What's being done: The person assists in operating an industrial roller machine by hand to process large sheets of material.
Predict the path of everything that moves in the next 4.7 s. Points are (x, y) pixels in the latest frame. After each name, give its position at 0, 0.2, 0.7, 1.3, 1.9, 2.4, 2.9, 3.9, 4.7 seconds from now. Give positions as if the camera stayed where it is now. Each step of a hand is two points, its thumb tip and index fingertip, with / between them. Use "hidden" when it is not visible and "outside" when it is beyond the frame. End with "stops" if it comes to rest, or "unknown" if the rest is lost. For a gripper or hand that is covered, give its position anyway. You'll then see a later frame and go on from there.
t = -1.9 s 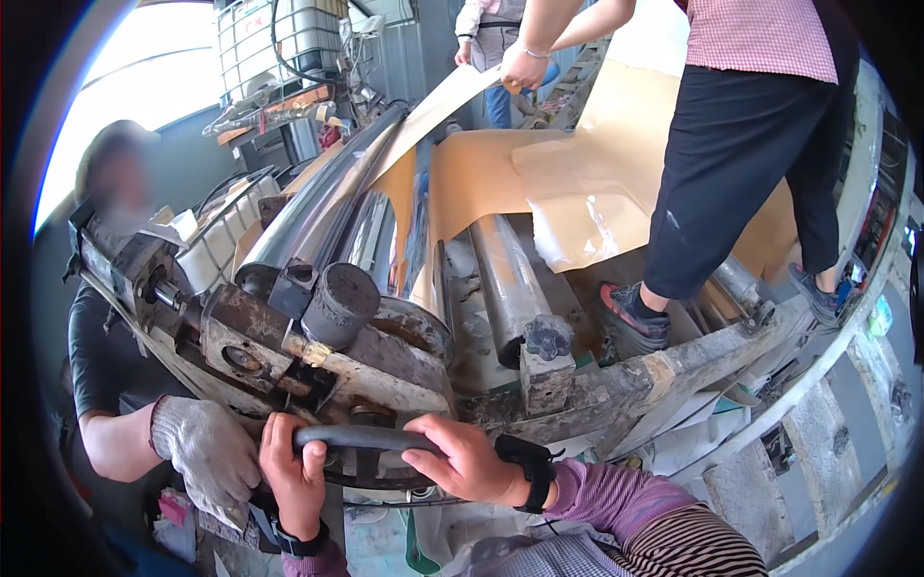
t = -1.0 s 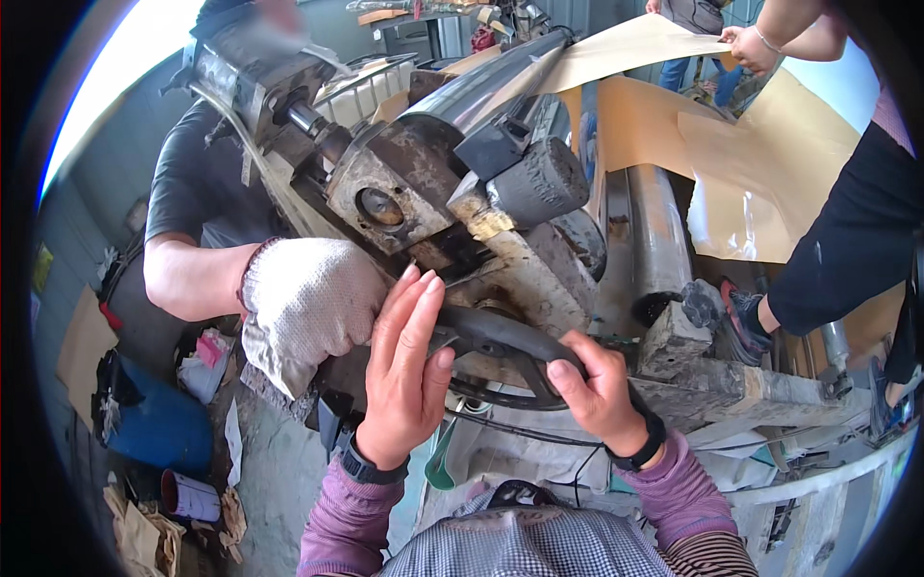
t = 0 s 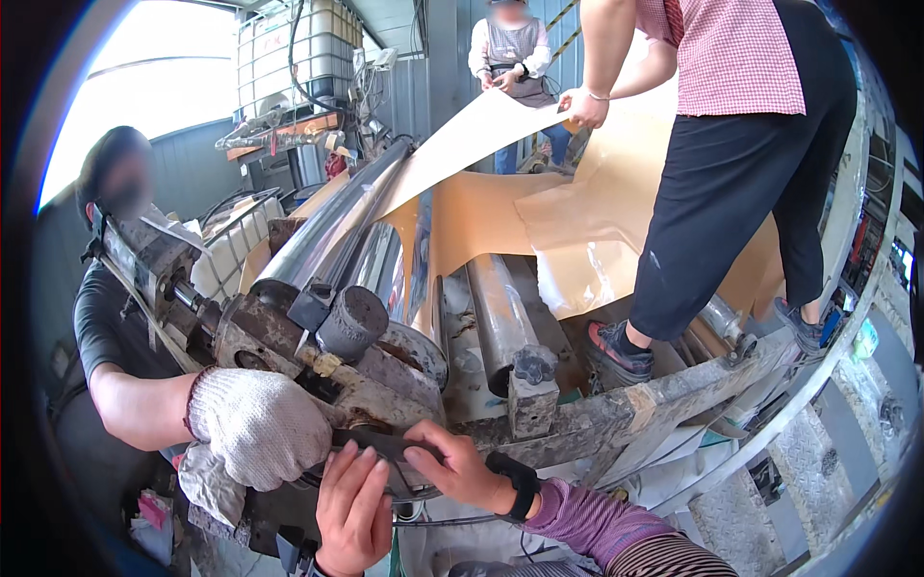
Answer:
black handwheel: (383, 462) (358, 463) (371, 462) (358, 462) (373, 481) (359, 458) (371, 462) stops
left hand: (374, 500)/(377, 466) (323, 511)/(307, 485) (346, 495)/(334, 459) (434, 488)/(411, 431) (419, 516)/(426, 480) (278, 466)/(255, 437) (302, 448)/(293, 421) (303, 436)/(296, 409) (317, 431)/(304, 405)
right hand: (404, 456)/(406, 444) (416, 456)/(416, 445) (439, 462)/(429, 452) (404, 436)/(391, 434) (427, 461)/(427, 469) (444, 460)/(435, 468) (409, 436)/(400, 426) (382, 448)/(382, 441) (391, 443)/(389, 437)

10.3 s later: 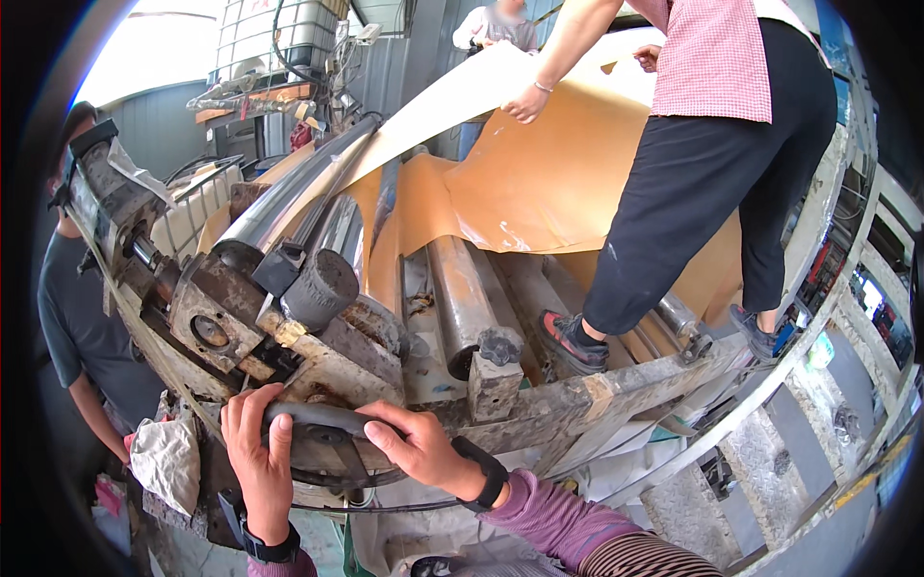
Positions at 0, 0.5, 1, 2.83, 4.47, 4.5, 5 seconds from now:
left hand: (289, 413)/(274, 394) (299, 416)/(280, 393) (285, 414)/(280, 372) (262, 414)/(262, 396) (231, 412)/(236, 384) (232, 414)/(238, 386) (252, 422)/(251, 388)
right hand: (364, 427)/(357, 418) (372, 429)/(359, 419) (332, 436)/(334, 406) (363, 396)/(357, 358) (293, 427)/(309, 412) (292, 426)/(308, 411) (309, 427)/(314, 408)

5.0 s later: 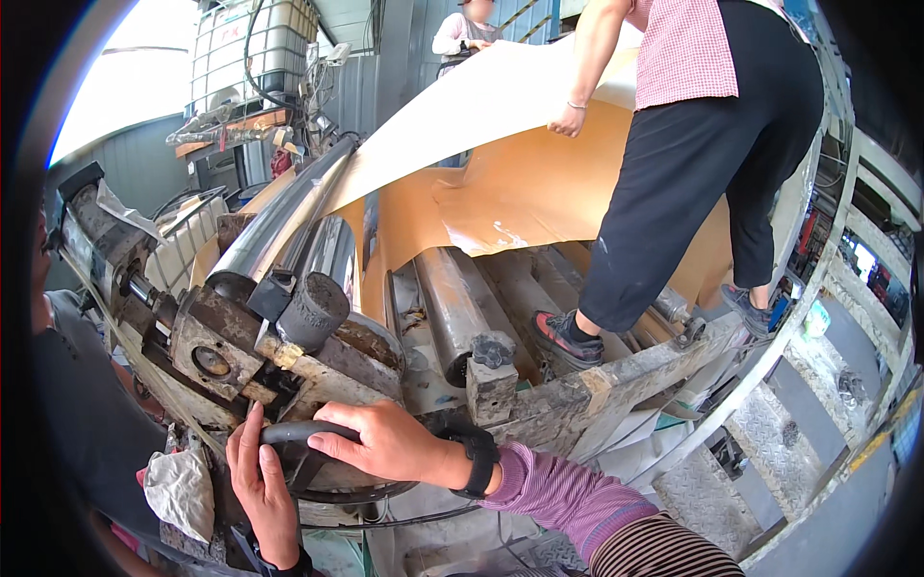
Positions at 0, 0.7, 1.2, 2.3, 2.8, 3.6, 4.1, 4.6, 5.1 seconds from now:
left hand: (261, 444)/(256, 412) (293, 446)/(274, 413) (299, 443)/(280, 411) (298, 447)/(280, 416) (282, 445)/(272, 418) (300, 447)/(282, 415) unknown
right hand: (316, 443)/(319, 425) (335, 445)/(333, 421) (339, 440)/(339, 423) (516, 247)/(508, 229) (493, 263)/(495, 265) (357, 459)/(352, 424) (340, 433)/(360, 419) (320, 429)/(340, 415) (327, 437)/(339, 415)

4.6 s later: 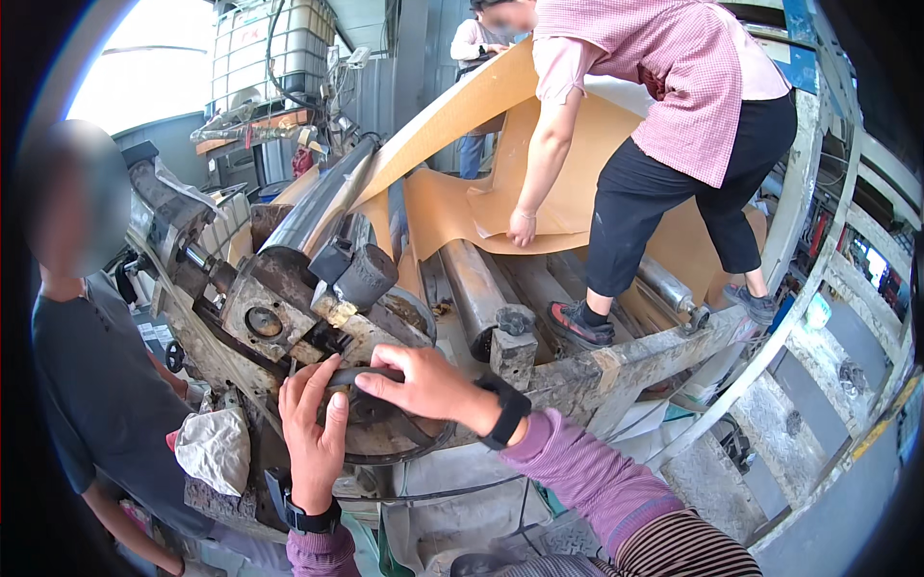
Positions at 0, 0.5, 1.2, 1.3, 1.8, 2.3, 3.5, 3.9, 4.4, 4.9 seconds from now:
left hand: (344, 396)/(331, 364) (321, 393)/(311, 364) (331, 390)/(325, 365) (325, 388)/(316, 364) (318, 390)/(319, 377) unknown
right hand: (362, 385)/(378, 376) (368, 391)/(379, 374) (382, 391)/(392, 380) (383, 390)/(393, 379) (383, 392)/(392, 380) (384, 387)/(393, 379) stops

